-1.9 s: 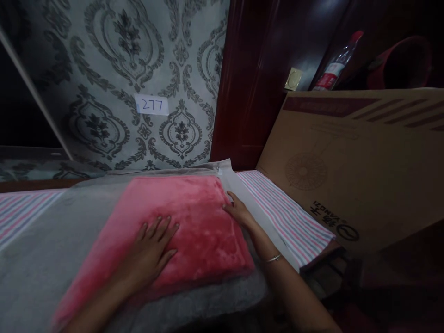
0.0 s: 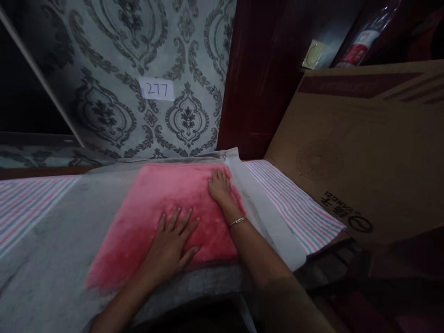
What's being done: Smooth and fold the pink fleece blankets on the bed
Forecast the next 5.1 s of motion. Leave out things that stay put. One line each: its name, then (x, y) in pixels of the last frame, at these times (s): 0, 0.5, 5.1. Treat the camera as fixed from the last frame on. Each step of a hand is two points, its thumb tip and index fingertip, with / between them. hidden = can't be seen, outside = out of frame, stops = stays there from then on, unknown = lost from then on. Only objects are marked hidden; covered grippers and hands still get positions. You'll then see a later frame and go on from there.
right hand: (209, 178)/(211, 167) (229, 173)/(225, 166) (236, 161)/(222, 157)

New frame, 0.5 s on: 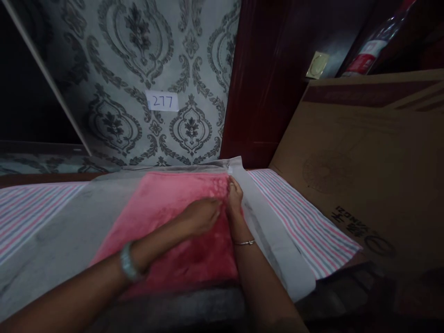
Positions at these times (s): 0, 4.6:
right hand: (231, 184)/(227, 175) (238, 171)/(224, 167)

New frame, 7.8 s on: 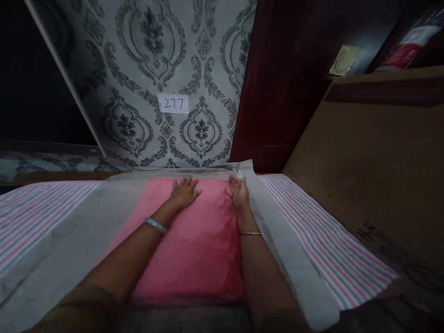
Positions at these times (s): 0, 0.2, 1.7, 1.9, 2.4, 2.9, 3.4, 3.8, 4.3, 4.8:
left hand: (201, 190)/(199, 180) (195, 192)/(195, 183) (165, 180)/(162, 174) (165, 181)/(163, 173) (166, 179)/(164, 172) (194, 184)/(194, 174) (196, 216)/(199, 201) stops
right hand: (245, 178)/(231, 177) (247, 178)/(232, 176) (230, 192)/(236, 184) (235, 192)/(243, 183) (230, 221)/(236, 206) (222, 242)/(229, 217) (201, 266)/(210, 233) (248, 269)/(255, 241) (268, 274)/(263, 269) (262, 272)/(267, 247)

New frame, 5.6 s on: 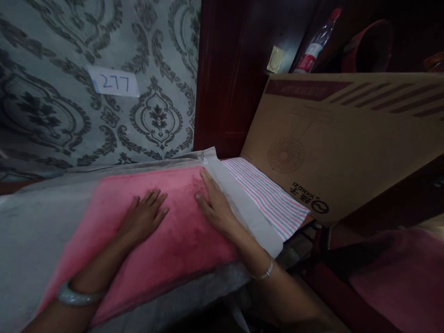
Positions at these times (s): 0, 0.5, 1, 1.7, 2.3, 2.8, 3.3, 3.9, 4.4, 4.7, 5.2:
left hand: (167, 208)/(168, 196) (164, 209)/(165, 196) (170, 203)/(167, 192) (148, 205)/(142, 195) (189, 270)/(191, 236) (109, 250)/(109, 215) (194, 189)/(192, 178) (130, 194)/(123, 183) unknown
right hand: (195, 192)/(196, 170) (205, 167)/(200, 163) (215, 166)/(203, 163) (215, 166)/(202, 163) (216, 167)/(202, 164) (220, 167)/(205, 162) (221, 168)/(205, 163) (219, 168)/(204, 166) stops

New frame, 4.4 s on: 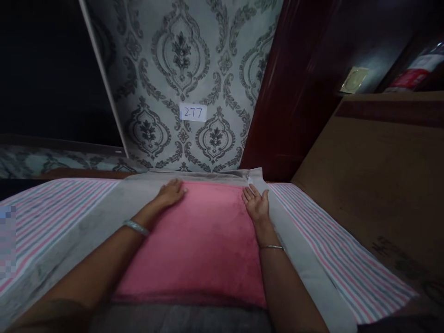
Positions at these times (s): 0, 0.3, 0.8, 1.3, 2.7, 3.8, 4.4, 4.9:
pink fleece blanket: (198, 239) (198, 239) (198, 239) (198, 239) (194, 247) (203, 233) (202, 231) (202, 237)
right hand: (267, 189)/(251, 185) (268, 190)/(250, 185) (267, 190)/(250, 186) (268, 193)/(251, 189) (244, 187)/(241, 186) (255, 184)/(242, 184) (247, 185)/(237, 188) (247, 186)/(238, 188)

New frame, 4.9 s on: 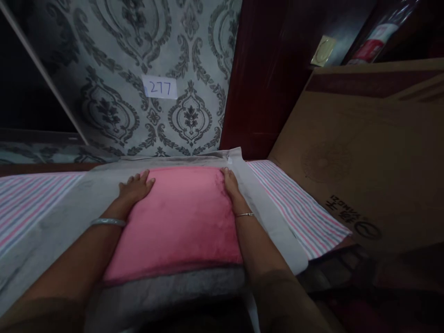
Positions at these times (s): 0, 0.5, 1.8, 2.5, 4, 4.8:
left hand: (160, 186)/(155, 178) (206, 234)/(208, 210) (163, 209)/(155, 195) (167, 180)/(163, 172) (233, 193)/(234, 181) (219, 178)/(218, 169)
right hand: (225, 167)/(217, 170) (227, 167)/(219, 170) (226, 170)/(218, 173) (213, 177)/(212, 172) (224, 232)/(232, 209) (227, 232)/(231, 209)

